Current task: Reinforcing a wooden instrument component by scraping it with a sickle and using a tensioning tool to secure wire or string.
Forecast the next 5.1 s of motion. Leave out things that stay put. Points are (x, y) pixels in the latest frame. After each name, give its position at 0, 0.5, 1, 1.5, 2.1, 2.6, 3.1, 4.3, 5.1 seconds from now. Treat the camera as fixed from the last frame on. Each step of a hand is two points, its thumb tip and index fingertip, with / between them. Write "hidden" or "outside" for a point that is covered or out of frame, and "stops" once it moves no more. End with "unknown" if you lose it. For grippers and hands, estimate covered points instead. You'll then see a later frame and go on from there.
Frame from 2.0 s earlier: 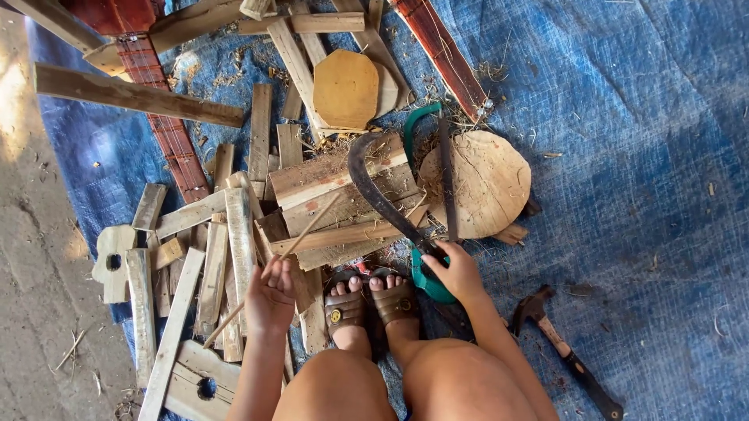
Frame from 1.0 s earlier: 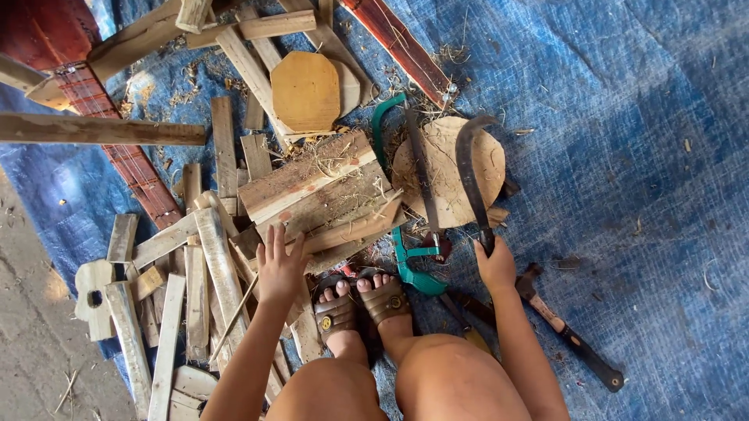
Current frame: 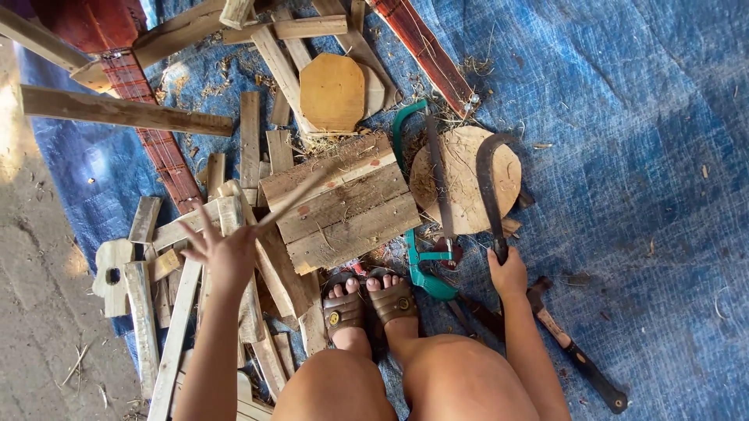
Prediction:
tapered wooden slat with pointed end: (295, 196) (318, 225) (332, 219) (255, 178) (263, 194) (363, 223) (367, 217) (354, 220) (359, 224)
green hacksaw frame: (408, 210) (408, 210) (408, 210) (408, 210) (408, 210) (408, 210) (413, 217) (512, 185) (441, 190)
metal hacksaw blade: (440, 178) (440, 178) (440, 178) (440, 178) (440, 178) (440, 178) (440, 178) (485, 181) (428, 185)
left hand: (254, 223)/(256, 225) (244, 240)/(245, 236) (293, 260)/(282, 244) (244, 225)/(238, 230) (249, 229)/(255, 234) (343, 245)/(355, 222) (393, 233)/(402, 200) (392, 249)/(390, 199) (398, 253)/(393, 202)
right hand: (492, 248)/(504, 252) (490, 250)/(501, 255) (490, 249)/(502, 252) (489, 250)/(500, 255) (490, 248)/(503, 251) (442, 269)/(449, 262) (409, 283)/(422, 267) (515, 268)/(520, 277) (454, 254)/(459, 265)

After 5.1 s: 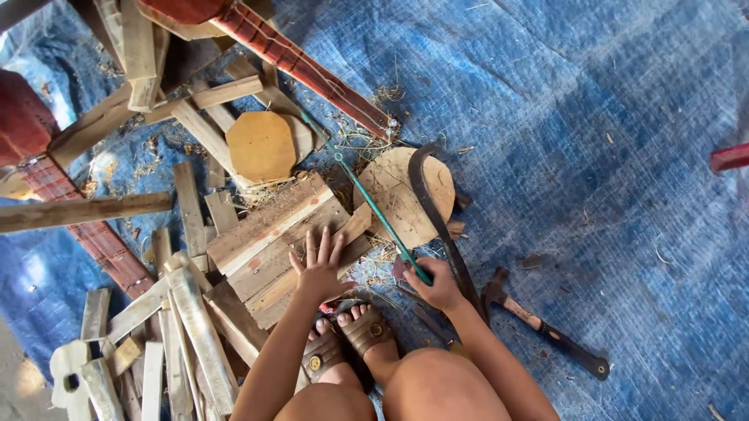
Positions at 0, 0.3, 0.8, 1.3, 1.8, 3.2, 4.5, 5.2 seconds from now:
green hacksaw frame: (377, 213) (366, 205) (357, 213) (384, 231) (374, 225) (392, 227) (390, 230) (410, 241)
metal hacksaw blade: (370, 210) (360, 206) (354, 213) (366, 220) (359, 216) (381, 224) (382, 237) (395, 249)
left hand: (357, 283)/(341, 235) (358, 286)/(344, 235) (362, 284)/(344, 236) (361, 288)/(345, 236) (362, 279)/(343, 233) (360, 272)/(339, 229) (345, 244)/(336, 217) (344, 244)/(342, 217)
right hand: (404, 270)/(412, 280) (402, 271)/(403, 283) (398, 275)/(403, 289) (423, 305)/(426, 313) (415, 304)/(419, 312) (434, 295)/(436, 308) (437, 305)/(441, 323) (475, 334)/(480, 357)

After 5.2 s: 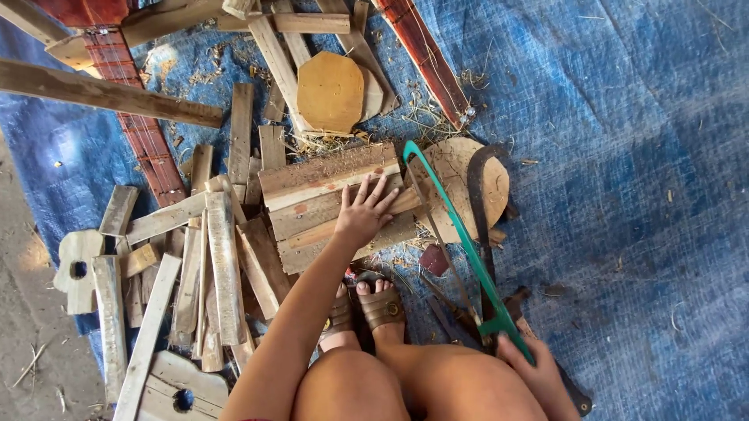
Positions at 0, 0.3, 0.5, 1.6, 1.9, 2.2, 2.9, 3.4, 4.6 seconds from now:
green hacksaw frame: (461, 232) (446, 212) (444, 223) (465, 203) (465, 200) (471, 188) (434, 187) (456, 219) (444, 221)
metal hacksaw blade: (437, 234) (430, 216) (425, 220) (442, 220) (444, 222) (449, 215) (414, 188) (434, 223) (432, 215)
right hand: (504, 341)/(502, 363) (483, 281)/(489, 315) (473, 317)/(475, 330) (496, 242)/(502, 279) (497, 233)/(500, 273) (501, 208)/(509, 251) (456, 259)/(453, 290) (484, 311)/(479, 334) (466, 296)/(467, 324)

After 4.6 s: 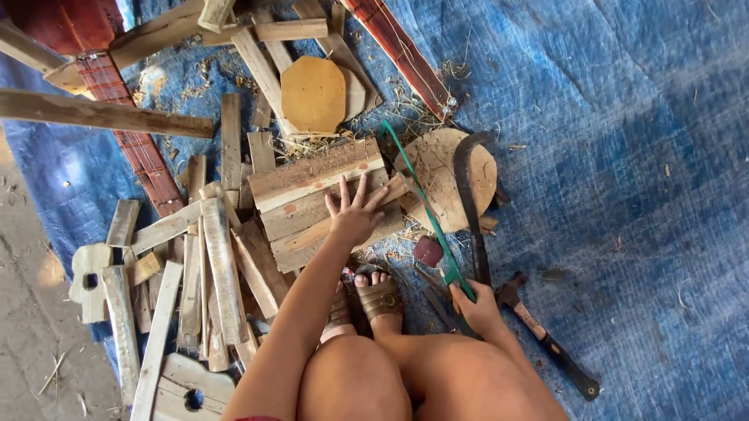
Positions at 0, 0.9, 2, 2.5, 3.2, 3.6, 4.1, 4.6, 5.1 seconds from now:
tapered wooden slat with pointed end: (345, 216) (344, 215) (344, 215) (335, 215) (336, 196) (339, 207) (334, 217) (349, 218) (331, 225)
green hacksaw frame: (428, 210) (448, 186) (452, 183) (457, 183) (425, 209) (392, 211) stops
metal hacksaw blade: (417, 205) (419, 196) (419, 197) (399, 187) (366, 170) (382, 187) (373, 209) (353, 213) (340, 199)
left hand: (384, 213)/(385, 189) (383, 214)/(386, 189) (418, 178)/(393, 209) (406, 212)/(401, 203) (370, 207)/(373, 218) (384, 220)/(377, 233) (372, 231)/(365, 243) (353, 204)/(350, 214) (343, 195)/(337, 207)
right hand: (454, 283)/(456, 311) (466, 272)/(465, 293) (472, 282)/(470, 289) (471, 282)/(472, 294) (428, 290)/(454, 288) (438, 196)/(433, 206) (394, 193)/(402, 189) (389, 200)/(396, 197) (386, 205)/(392, 206)

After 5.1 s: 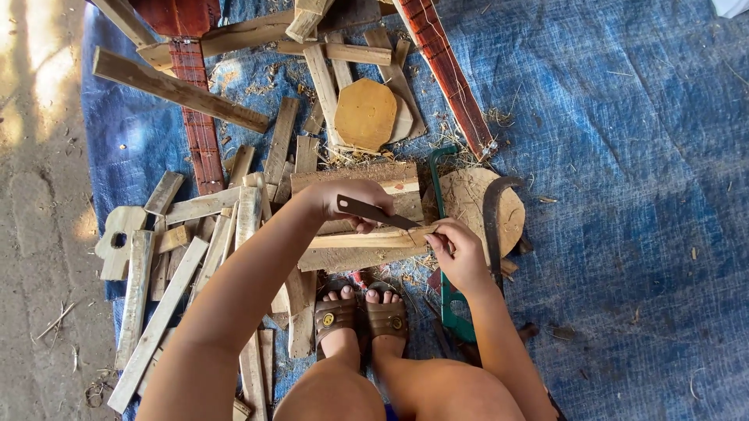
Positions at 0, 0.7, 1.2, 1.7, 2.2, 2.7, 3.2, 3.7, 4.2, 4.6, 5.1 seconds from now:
tapered wooden slat with pointed end: (370, 240) (363, 242) (374, 235) (349, 237) stops
metal hacksaw blade: (386, 218) (380, 201) (383, 151) (424, 186) (465, 212) (468, 210) (470, 210) (483, 220) (450, 263) (438, 271) (443, 271)
left hand: (391, 214)/(381, 224) (357, 211)/(373, 205) (373, 209)/(363, 220) (402, 268)/(386, 278) (421, 297)/(401, 305) (421, 298)/(406, 302) (416, 291)/(404, 292) (424, 289)/(418, 284) (399, 278)/(393, 282) stops
right hand: (426, 232)/(431, 235) (418, 240)/(425, 242) (433, 222)/(429, 229) (433, 220)/(432, 225) (456, 272)/(424, 246) (449, 271)/(429, 249) (443, 267)/(448, 275) (457, 238)/(466, 256) (445, 253)/(454, 261) (435, 266)/(443, 270) (444, 262)/(445, 278)

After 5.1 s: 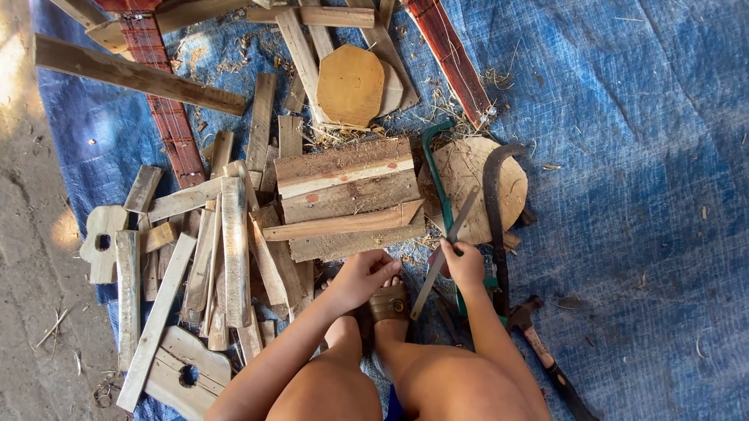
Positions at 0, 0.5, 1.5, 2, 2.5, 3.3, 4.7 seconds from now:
green hacksaw frame: (449, 222) (443, 215) (195, 263) (230, 269) (187, 292) (166, 296) (193, 280)
metal hacksaw blade: (445, 250) (460, 253) (428, 254) (416, 260) (440, 255) (418, 264) (409, 259)
left hand: (397, 267)/(394, 273) (389, 215)/(390, 221) (325, 188)/(331, 191) (239, 197)/(264, 193) (266, 207)/(293, 216) (279, 222)/(303, 234) (270, 216)/(295, 226)
right hand: (445, 241)/(447, 257) (453, 247)/(464, 274) (406, 267)/(428, 287) (410, 277)/(413, 274) (440, 284)/(455, 283) (432, 289)/(438, 286) (424, 285)/(428, 284)

